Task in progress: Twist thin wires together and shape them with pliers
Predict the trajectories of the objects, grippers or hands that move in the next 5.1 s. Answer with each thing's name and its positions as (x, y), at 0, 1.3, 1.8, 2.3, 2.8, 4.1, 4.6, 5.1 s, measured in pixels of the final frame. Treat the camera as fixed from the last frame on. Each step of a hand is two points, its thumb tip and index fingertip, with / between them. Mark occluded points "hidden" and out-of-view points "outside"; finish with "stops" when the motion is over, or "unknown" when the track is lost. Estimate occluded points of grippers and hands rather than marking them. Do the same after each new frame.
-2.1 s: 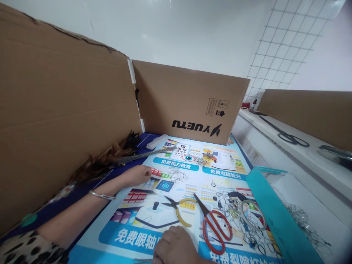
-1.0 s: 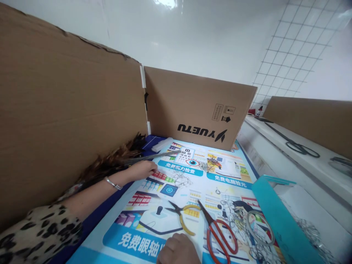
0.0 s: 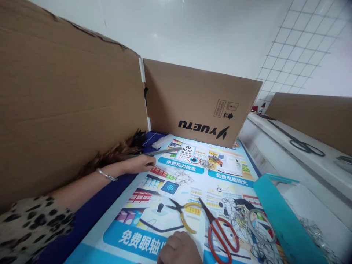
thin dark wire bundle: hidden (156, 196) (162, 232) (162, 240) (161, 242) (161, 233) stops
left hand: (154, 167)/(151, 167) (148, 205)/(149, 207) (151, 242)/(151, 247) (154, 246)/(157, 248) (162, 251)/(176, 210) (158, 229)/(165, 220) (158, 233)/(160, 238) (159, 235)/(160, 240)
right hand: outside/(161, 260) (159, 257)/(161, 263) (159, 253)/(160, 257) (164, 243)/(164, 244) (158, 250)/(160, 238) (161, 244)/(162, 246) (156, 249)/(156, 255) (155, 245)/(157, 254)

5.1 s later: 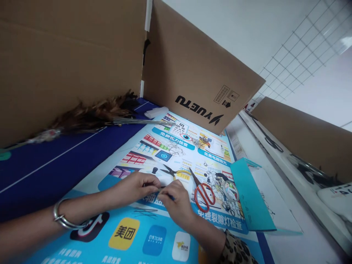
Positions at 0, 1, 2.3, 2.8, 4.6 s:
red-handled scissors: (202, 190) (202, 190) (208, 189) (212, 215) (262, 224)
thin dark wire bundle: (160, 188) (163, 189) (167, 189) (184, 188) hidden
left hand: (158, 188)/(158, 193) (165, 201)/(157, 204) (163, 194)/(160, 198) (188, 192)/(183, 193) unknown
right hand: (157, 194)/(157, 201) (164, 195)/(164, 194) (204, 194)/(207, 180) (200, 213)/(199, 202) (263, 211)/(260, 218)

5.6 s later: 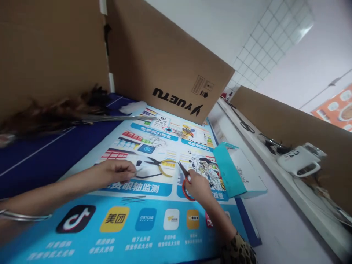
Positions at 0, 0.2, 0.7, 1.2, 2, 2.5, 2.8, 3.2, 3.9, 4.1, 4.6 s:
thin dark wire bundle: (145, 177) (145, 176) (141, 190) (138, 194) (138, 188) (134, 190) stops
bunch of short wire pieces: (134, 199) (134, 199) (134, 199) (134, 199) (134, 199) (133, 206) (136, 209) (138, 210) (133, 212) (133, 212) (135, 216)
left hand: (134, 173)/(130, 180) (133, 184)/(131, 189) (129, 192)/(131, 199) (130, 200)/(131, 201) (120, 194)/(133, 193) (105, 219)/(130, 207) unknown
right hand: (188, 182)/(188, 175) (184, 179)/(187, 175) (146, 190)/(144, 186) (146, 196)/(139, 192) (144, 190)/(141, 190) (148, 207)/(139, 198) (147, 207)/(139, 200) (146, 206)/(140, 201) (142, 210)/(137, 201) (142, 213)/(137, 206) (141, 209)/(138, 194)

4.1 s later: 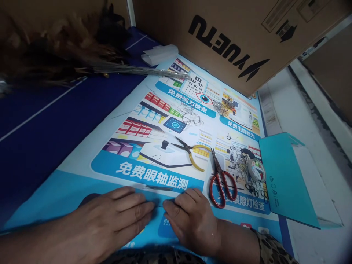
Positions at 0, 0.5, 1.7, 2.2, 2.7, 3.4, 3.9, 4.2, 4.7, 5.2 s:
left hand: (139, 231)/(156, 221) (137, 234)/(154, 223) (135, 238)/(153, 223) (136, 234)/(153, 222) (139, 234)/(152, 223) (142, 242)/(160, 224) (143, 237)/(157, 226) (144, 235)/(157, 224) (144, 236)/(157, 224) (144, 233)/(157, 222)
right hand: (168, 216)/(163, 205) (168, 212)/(165, 192) (171, 217)/(161, 205) (169, 216)/(161, 204) (162, 215)/(159, 195) (166, 216)/(161, 202) (167, 210)/(162, 191) (166, 210)/(162, 191) (165, 208)/(163, 188) (166, 207)/(163, 188)

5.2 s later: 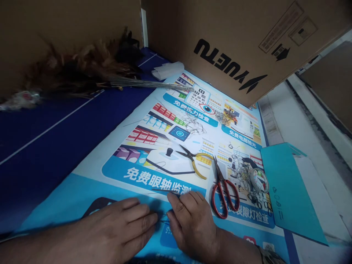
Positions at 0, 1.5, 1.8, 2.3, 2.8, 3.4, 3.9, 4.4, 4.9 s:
left hand: (147, 240)/(160, 230) (132, 218)/(157, 214) (135, 219)/(157, 214) (132, 217)/(157, 214) (132, 218)/(157, 214) (133, 214)/(159, 210) (131, 216)/(158, 211) (132, 215)/(158, 211) (138, 217)/(159, 212)
right hand: (169, 215)/(167, 195) (173, 209)/(170, 192) (169, 211)/(166, 194) (167, 211)/(164, 193) (170, 204)/(164, 198) (172, 205)/(167, 195) stops

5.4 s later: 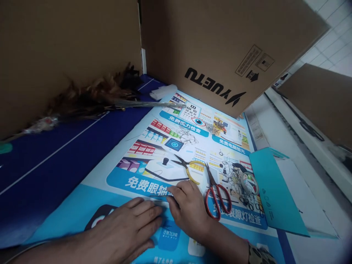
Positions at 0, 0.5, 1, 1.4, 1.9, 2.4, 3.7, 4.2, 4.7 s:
thin dark wire bundle: (163, 195) (160, 184) (168, 166) (175, 162) (173, 149) (174, 161) (180, 153) (178, 155) (179, 151)
left hand: (161, 238)/(166, 223) (151, 183)/(155, 183) (164, 166)/(158, 169) (170, 165)/(166, 164) (169, 147)/(166, 152) (172, 160)/(167, 165) (171, 148)/(173, 155) (166, 151)/(171, 157) (176, 147)/(177, 150)
right hand: (170, 197)/(167, 190) (171, 197)/(171, 198) (172, 198)/(173, 197) (170, 199)/(172, 197) (173, 195)/(172, 194) (176, 194)/(176, 195) (182, 156)/(181, 158) (181, 158)/(178, 158) (183, 152)/(181, 153)

